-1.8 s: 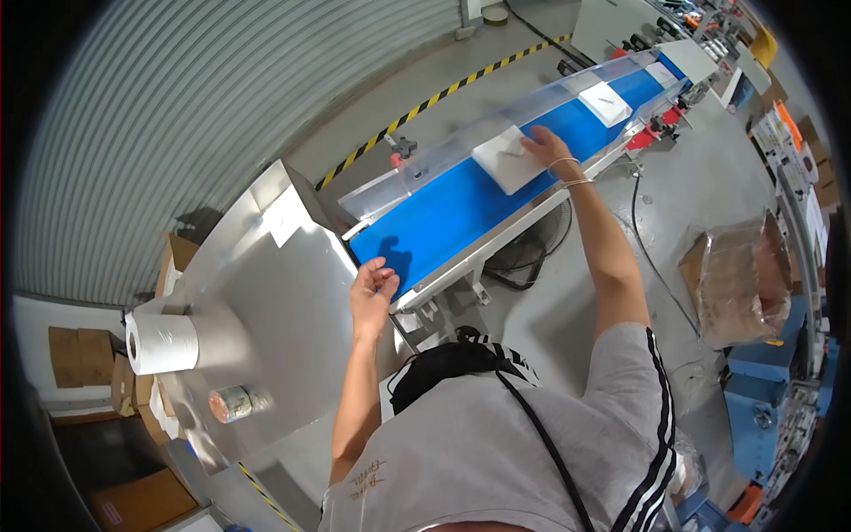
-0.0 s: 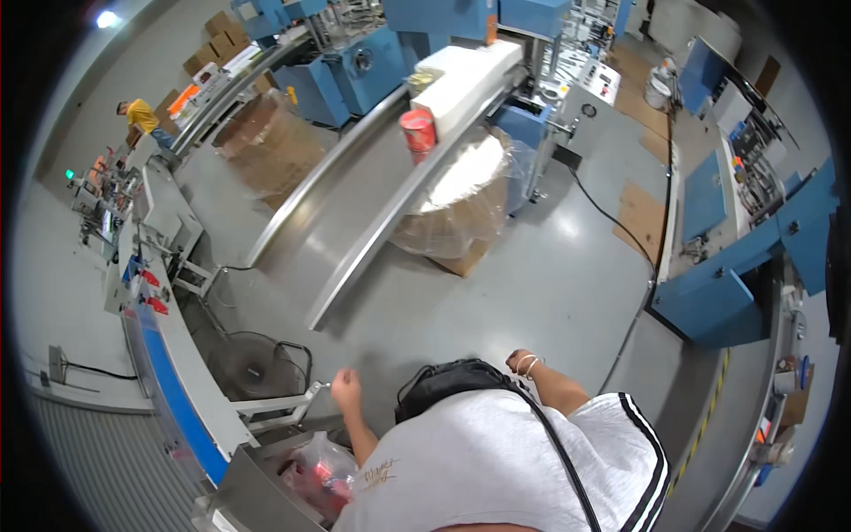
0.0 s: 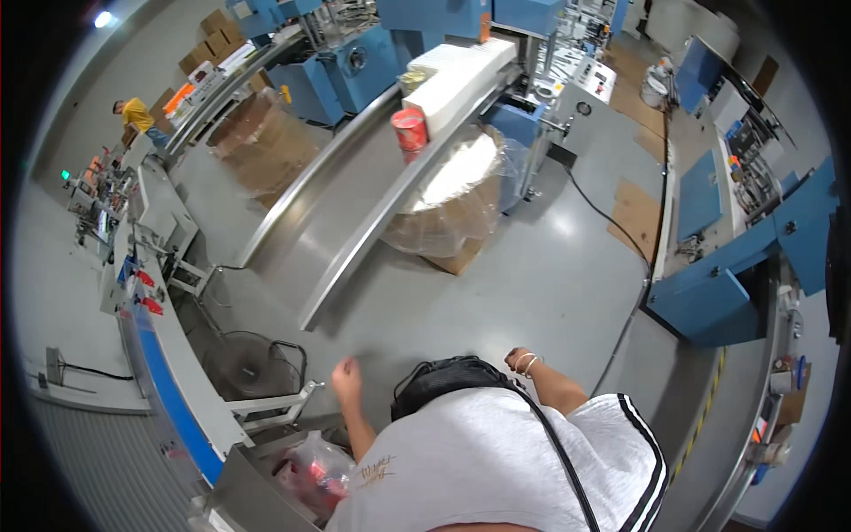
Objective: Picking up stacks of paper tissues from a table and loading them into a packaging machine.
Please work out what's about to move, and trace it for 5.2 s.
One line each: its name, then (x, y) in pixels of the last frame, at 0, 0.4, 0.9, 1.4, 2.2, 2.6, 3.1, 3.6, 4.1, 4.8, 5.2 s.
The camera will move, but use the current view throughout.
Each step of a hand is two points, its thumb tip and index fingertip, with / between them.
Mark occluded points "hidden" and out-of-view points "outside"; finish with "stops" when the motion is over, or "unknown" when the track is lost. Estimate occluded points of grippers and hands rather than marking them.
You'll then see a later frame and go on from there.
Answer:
left hand: (348, 366)/(344, 364) (395, 273)/(394, 268) (389, 168)/(390, 168) (372, 172)/(375, 175) (359, 186)/(363, 186) (363, 186)/(365, 185) (377, 183)/(377, 182) (372, 186)/(372, 185) (351, 191)/(354, 192) stops
right hand: (501, 361)/(502, 363) (528, 366)/(527, 370) (530, 327)/(531, 331) (509, 267)/(508, 269) (513, 234)/(517, 235) (498, 250)/(501, 251) (503, 267)/(504, 270) (502, 248)/(504, 252) (502, 247)/(505, 250) (502, 257)/(508, 259) (512, 263)/(513, 263)

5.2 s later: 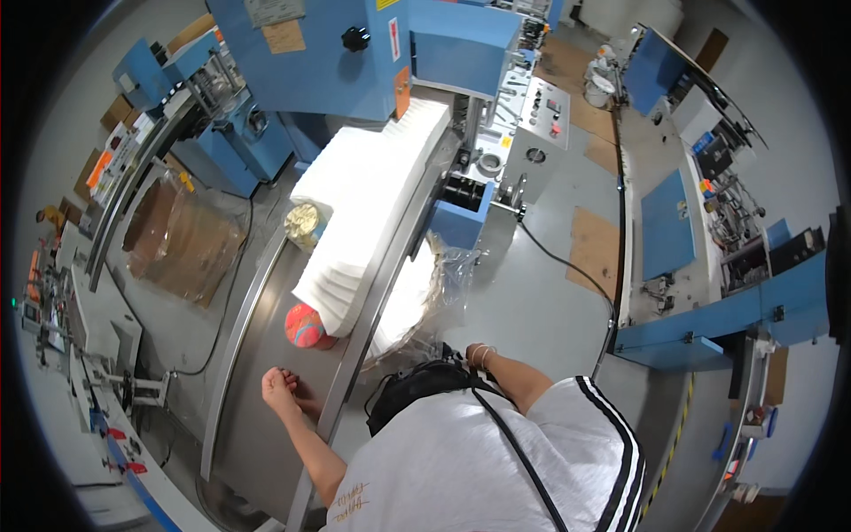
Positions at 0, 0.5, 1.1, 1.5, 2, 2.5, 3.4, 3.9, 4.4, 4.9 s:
long row of white tissues: (370, 223) (370, 223) (370, 223) (370, 223) (370, 223) (370, 223) (365, 230) (363, 235) (362, 237) (359, 242)
red can: (307, 326) (307, 326) (307, 326) (303, 333) (291, 347) (247, 362) stops
left hand: (274, 369)/(276, 368) (274, 366)/(277, 367) (281, 361)/(284, 362) (314, 342)/(281, 312) (308, 345)/(279, 337) (352, 343)/(318, 326) (351, 324)/(305, 322) stops
right hand: (468, 364)/(469, 361) (421, 356)/(422, 352) (360, 295)/(355, 290) (325, 348)/(314, 336) (355, 327)/(341, 324) (354, 328)/(338, 325) (418, 190)/(416, 178) (425, 162)/(422, 144) (424, 159)/(420, 149) (418, 152)/(418, 151)

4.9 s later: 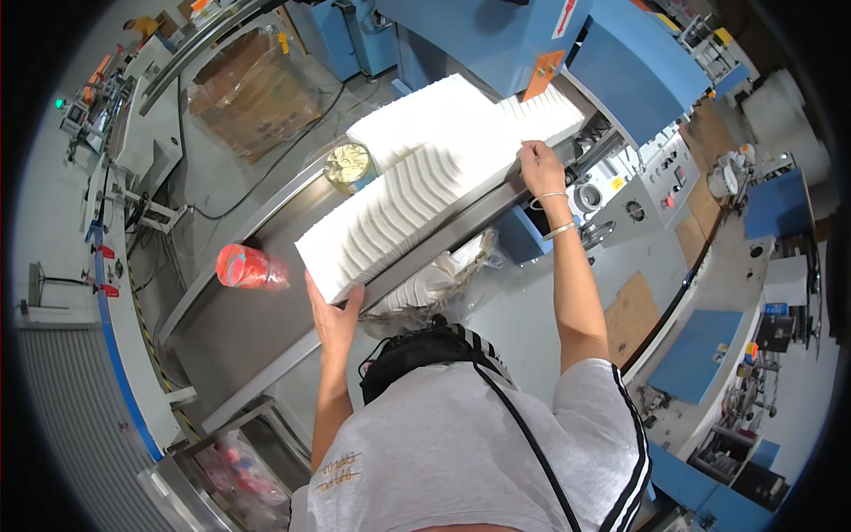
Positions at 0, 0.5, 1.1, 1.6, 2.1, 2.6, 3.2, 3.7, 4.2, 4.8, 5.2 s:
long row of white tissues: (410, 206) (407, 202) (276, 298) (264, 294) (274, 278) (280, 276) (286, 274) (288, 273) (286, 275) (287, 276) (282, 282)
red can: (242, 266) (242, 266) (242, 266) (242, 266) (308, 222) (426, 162) (434, 175) (448, 165) (464, 160) (473, 154) (473, 154)
left hand: (355, 288)/(307, 265) (342, 258)/(328, 250) (240, 347)/(243, 338) (237, 346)/(239, 338) (239, 343)/(230, 330) unknown
right hand: (525, 148)/(527, 145) (497, 157)/(512, 150) (350, 263)/(363, 222) (352, 233)/(359, 191) (232, 284)/(230, 246) (398, 184)/(429, 131) (423, 193)/(444, 154) (434, 179)/(463, 142) (450, 176)/(486, 146) (459, 180)/(489, 160) (415, 176)/(434, 162)

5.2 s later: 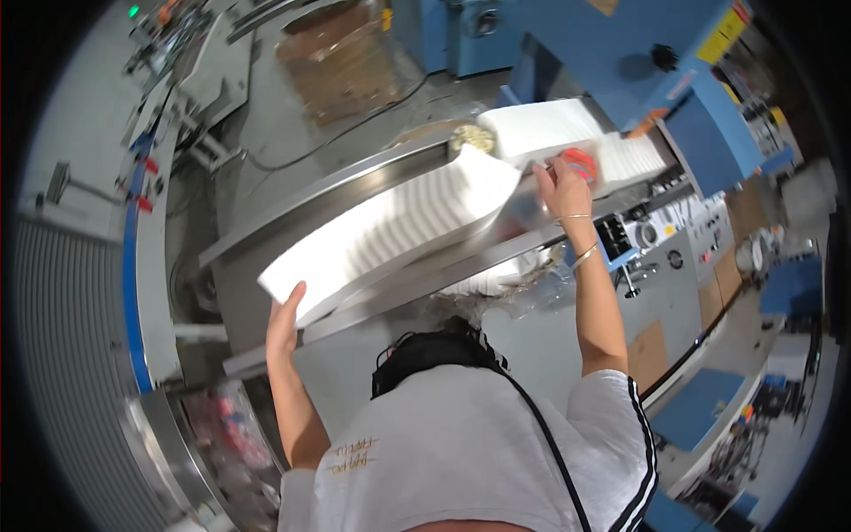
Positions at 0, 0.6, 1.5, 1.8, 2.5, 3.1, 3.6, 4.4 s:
long row of white tissues: (392, 229) (356, 249) (311, 268) (271, 285) (165, 451) (179, 470) (165, 455) (160, 469)
left hand: (300, 287)/(289, 277) (305, 284)/(291, 269) (272, 286)/(278, 280) (251, 308)/(256, 298) (185, 475)/(189, 465) (194, 496)/(215, 499) (155, 419)/(168, 407) (149, 413)/(161, 407)
right hand: (532, 172)/(547, 166) (455, 182)/(487, 191) (396, 227)/(416, 205) (356, 239)/(368, 198) (166, 391)/(151, 362) (149, 447)/(152, 434) (180, 495)/(180, 491) (142, 410)/(141, 418)

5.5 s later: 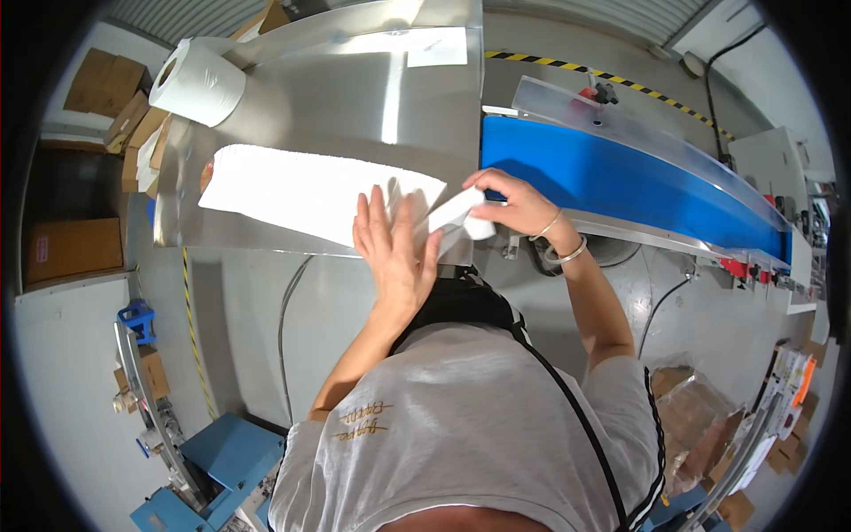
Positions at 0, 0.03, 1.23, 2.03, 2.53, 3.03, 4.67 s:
small white tissue stack: (459, 213) (469, 212) (766, 243) (766, 243) (766, 243) hidden hidden
small white tissue stack: hidden hidden (592, 166) (752, 231) (752, 231) (752, 231) hidden
small white tissue stack: hidden hidden hidden (582, 164) (671, 193) stops
small white tissue stack: hidden hidden hidden hidden (438, 195) (612, 172) (612, 172)
left hand: (425, 231)/(427, 205) (420, 228)/(418, 200) (399, 223)/(404, 202) (387, 221)/(391, 201) (381, 217)/(381, 192) (381, 220)/(390, 203) (362, 212)/(369, 193)
right hand: (475, 207)/(474, 188) (484, 196)/(486, 186) (601, 160)/(624, 156) (594, 153)/(614, 151) (460, 185)/(458, 165) (478, 192)/(472, 155) (470, 178)/(469, 142)

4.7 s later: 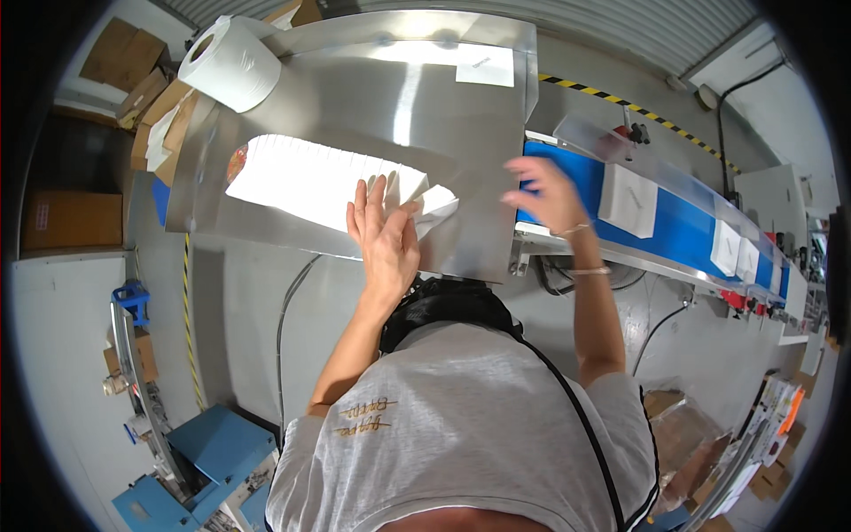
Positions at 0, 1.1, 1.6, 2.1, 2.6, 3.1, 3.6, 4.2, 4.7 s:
small white tissue stack: hidden (424, 200) (738, 242) (738, 242) (738, 242) (738, 242) (738, 242) hidden hidden
small white tissue stack: hidden hidden hidden hidden (363, 190) (599, 188) (696, 214) stops
small white tissue stack: hidden hidden hidden hidden hidden hidden (449, 191) (614, 193) (614, 193)
small white tissue stack: hidden hidden hidden hidden hidden hidden hidden (399, 197) (572, 182)
left hand: (406, 222)/(416, 205) (403, 220)/(394, 192) (383, 215)/(388, 192) (382, 212)/(393, 189) (387, 208)/(379, 182) (375, 210)/(382, 191) (360, 207)/(355, 181) (364, 209)/(373, 193) (349, 200)/(351, 181)
right hand: (511, 201)/(512, 165) (459, 210)/(461, 190) (560, 175)/(581, 153) (439, 193)/(438, 162) (438, 203)/(439, 180) (572, 175)/(592, 154) (472, 180)/(480, 175) (416, 211)/(405, 171) (582, 176)/(609, 174)

